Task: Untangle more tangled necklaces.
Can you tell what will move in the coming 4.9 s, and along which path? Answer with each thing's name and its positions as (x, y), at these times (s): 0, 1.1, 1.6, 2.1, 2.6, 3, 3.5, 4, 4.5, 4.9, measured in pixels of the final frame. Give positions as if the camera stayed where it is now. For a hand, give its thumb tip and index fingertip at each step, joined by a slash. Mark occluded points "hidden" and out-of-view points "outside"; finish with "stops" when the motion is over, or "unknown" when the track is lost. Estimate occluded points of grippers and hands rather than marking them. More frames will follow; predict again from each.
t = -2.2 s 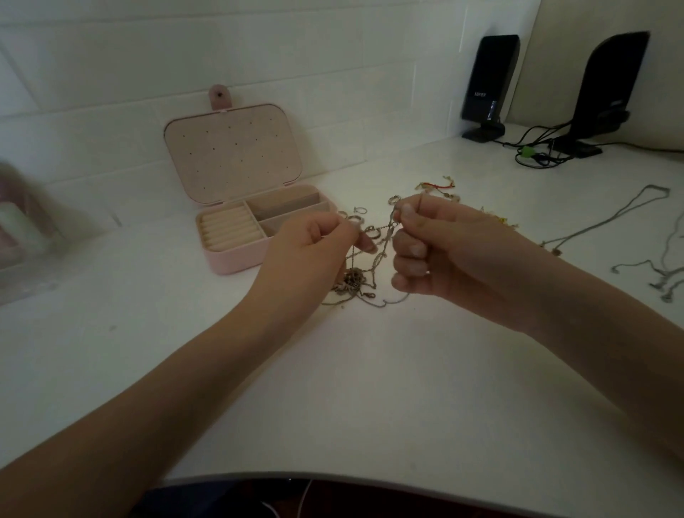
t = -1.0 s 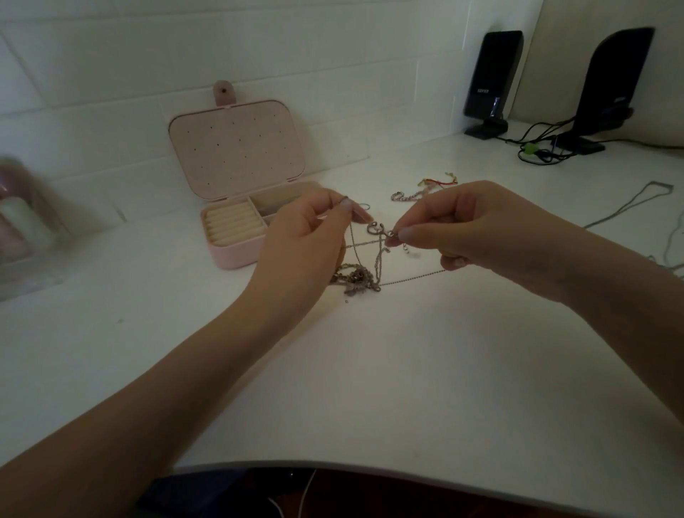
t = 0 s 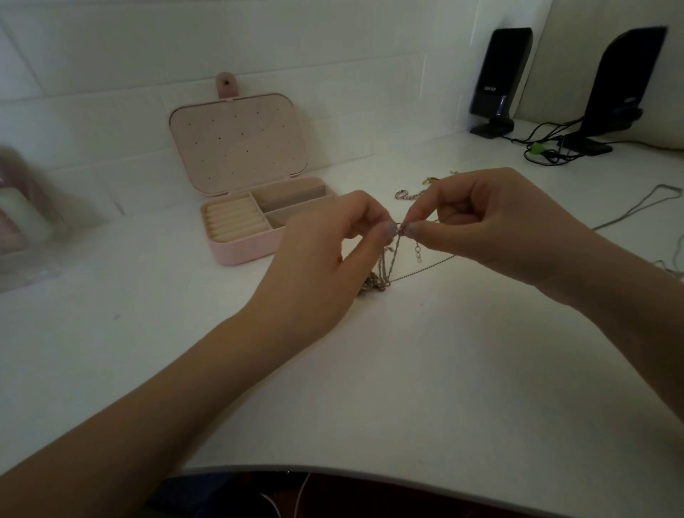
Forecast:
left hand: (392, 219)/(397, 234) (366, 223)/(385, 218) (389, 213)/(376, 227) (385, 218)/(383, 237) (380, 211)/(375, 235) (379, 212)/(377, 230) (383, 210)/(390, 230) (383, 208)/(384, 227) (382, 214)/(389, 193) (384, 211)/(394, 181)
right hand: (400, 226)/(403, 233) (395, 220)/(398, 239) (392, 218)/(394, 242) (386, 225)/(388, 247) (377, 226)/(391, 240) (387, 216)/(392, 219) (394, 212)/(401, 206) (396, 210)/(396, 209) (404, 205)/(414, 203) (398, 202)/(408, 199)

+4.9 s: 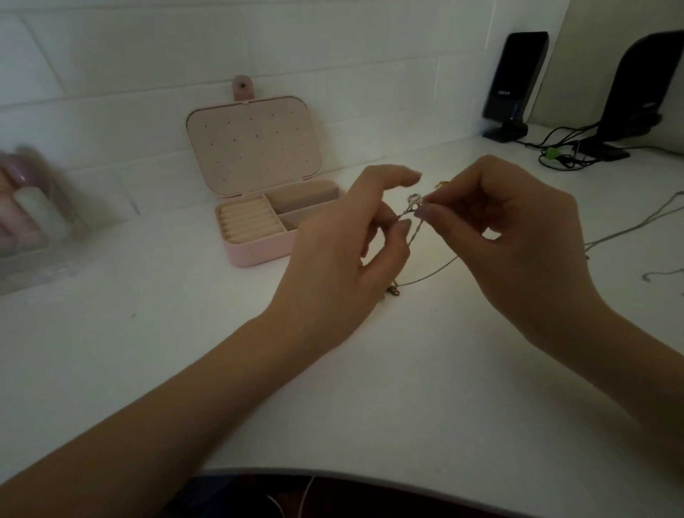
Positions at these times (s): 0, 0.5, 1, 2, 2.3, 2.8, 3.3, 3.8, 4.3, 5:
tangled bunch of silver necklaces: (393, 286) (382, 283) (379, 283) (376, 283) (375, 278) (398, 268) (386, 277) (421, 284) (356, 260) (389, 270)
left hand: (403, 216)/(414, 185) (411, 207)/(408, 204) (425, 218)/(419, 211) (405, 207)/(393, 204) (352, 176)/(355, 174) (316, 182)/(322, 186) (304, 193)/(308, 198) (422, 253)/(426, 262) (349, 196)/(359, 205) (375, 202)/(378, 211)
right hand: (417, 207)/(428, 204) (419, 203)/(430, 200) (418, 205)/(433, 197) (411, 213)/(425, 209) (470, 169)/(465, 169) (536, 123)/(530, 148) (567, 87)/(559, 150) (498, 127)/(433, 134) (508, 152)/(484, 156) (468, 217)/(469, 226)

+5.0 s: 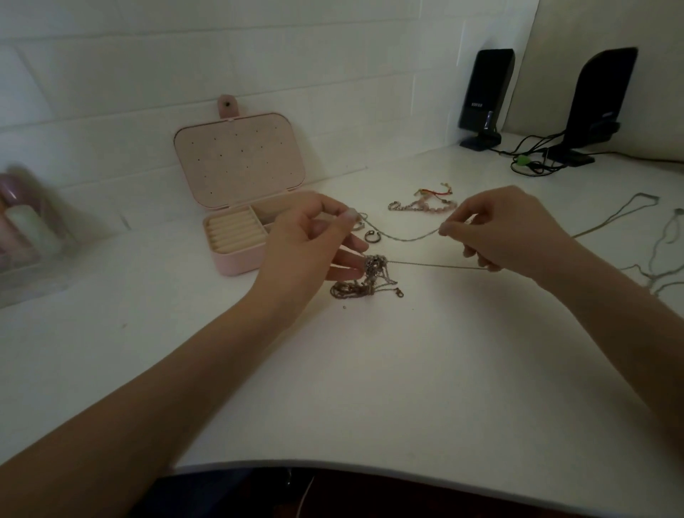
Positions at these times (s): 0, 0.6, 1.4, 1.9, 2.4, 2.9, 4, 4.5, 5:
tangled bunch of silver necklaces: (369, 273) (371, 283) (382, 253) (369, 269) (379, 264) (383, 267) (394, 265) (393, 266) (390, 269)
left hand: (352, 211)/(354, 219) (358, 223)/(354, 229) (346, 210)/(348, 204) (346, 206)/(347, 199) (363, 224)/(380, 218) (373, 231)/(374, 233) (354, 219)/(360, 228) (359, 224)/(361, 228) (363, 227)/(368, 233)
right hand: (440, 222)/(442, 230) (374, 273)/(389, 265) (414, 209)/(421, 209) (371, 249)/(371, 246) (381, 240)/(387, 245) (385, 234)/(386, 243) (403, 217)/(405, 241) (385, 223)/(392, 236) (381, 230)/(393, 256)

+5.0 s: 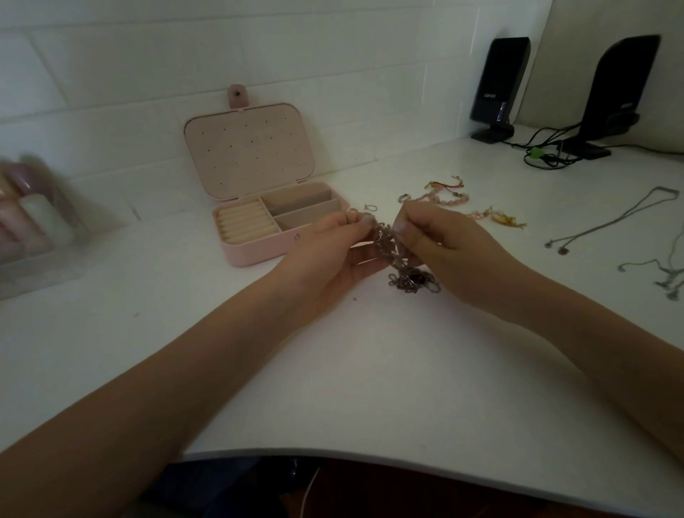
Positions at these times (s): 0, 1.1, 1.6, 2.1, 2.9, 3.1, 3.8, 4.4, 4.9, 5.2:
tangled bunch of silver necklaces: (402, 262) (391, 273) (387, 264) (386, 267) (383, 267) (386, 267) (391, 263) (389, 261) (400, 269) (394, 264)
left hand: (375, 219)/(379, 225) (404, 249)/(384, 222) (385, 231)/(376, 219) (389, 236)/(387, 217) (383, 234)/(378, 218) (384, 236)/(378, 218) (364, 248)/(389, 236) (367, 250)/(387, 240) (397, 234)/(395, 235) (403, 233)/(396, 232)
right hand: (393, 221)/(405, 248) (398, 221)/(419, 226) (397, 219)/(408, 236) (397, 218)/(401, 237) (383, 248)/(378, 243) (386, 241)/(390, 252) (409, 214)/(415, 219) (405, 213)/(413, 219) (404, 202)/(412, 215) (410, 208)/(413, 200)

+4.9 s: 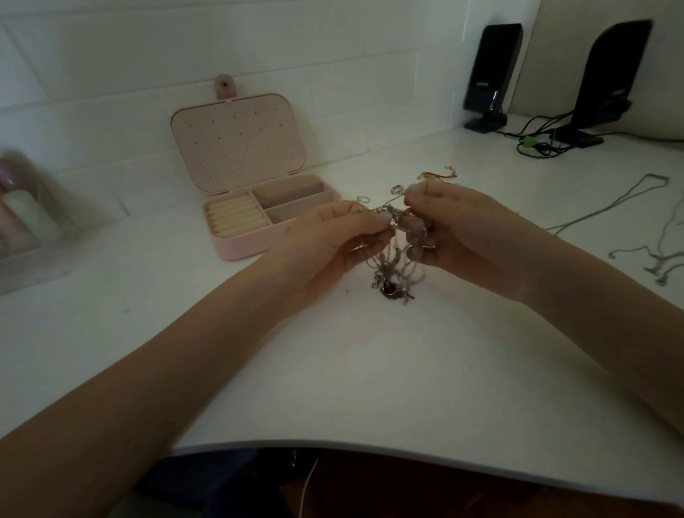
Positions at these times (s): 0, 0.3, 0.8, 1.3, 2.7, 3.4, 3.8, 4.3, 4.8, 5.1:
tangled bunch of silver necklaces: (392, 260) (386, 255) (370, 263) (374, 257) (379, 230) (375, 224) (379, 230) (374, 222) (371, 253) (373, 255)
left hand: (388, 225)/(387, 226) (394, 223)/(387, 223) (369, 210)/(358, 214) (367, 199)/(361, 213) (332, 168)/(344, 218) (343, 165)/(328, 210) (346, 156)/(339, 217) (313, 160)/(333, 196) (318, 175)/(340, 191) (384, 222)/(375, 209)
right hand: (396, 193)/(404, 205) (401, 198)/(404, 189) (371, 240)/(369, 239) (386, 204)/(387, 216) (404, 191)/(408, 203) (411, 190)/(434, 207) (406, 184)/(418, 254) (436, 196)/(432, 237) (445, 229)/(412, 239) (377, 233)/(372, 228)

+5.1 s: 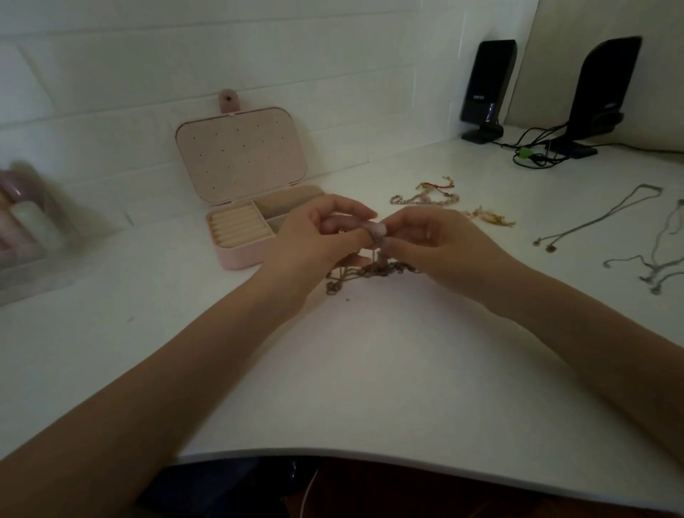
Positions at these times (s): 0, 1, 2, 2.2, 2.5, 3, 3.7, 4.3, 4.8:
tangled bunch of silver necklaces: (372, 265) (371, 262) (364, 273) (364, 273) (365, 271) (376, 270) (368, 261) (359, 269) (349, 256)
left hand: (382, 232)/(374, 219) (347, 181)/(360, 236) (347, 212)/(344, 222) (332, 215)/(348, 215) (336, 213)/(369, 201) (358, 259)/(399, 196) (373, 231)/(350, 205) (371, 237)/(364, 235) (340, 218)/(356, 205)
right hand: (376, 243)/(371, 238) (374, 242)/(388, 239) (463, 172)/(465, 182) (497, 169)/(490, 176) (462, 186)/(453, 194) (375, 217)/(395, 219) (432, 163)/(431, 187) (482, 129)/(481, 154) (508, 134)/(496, 149)

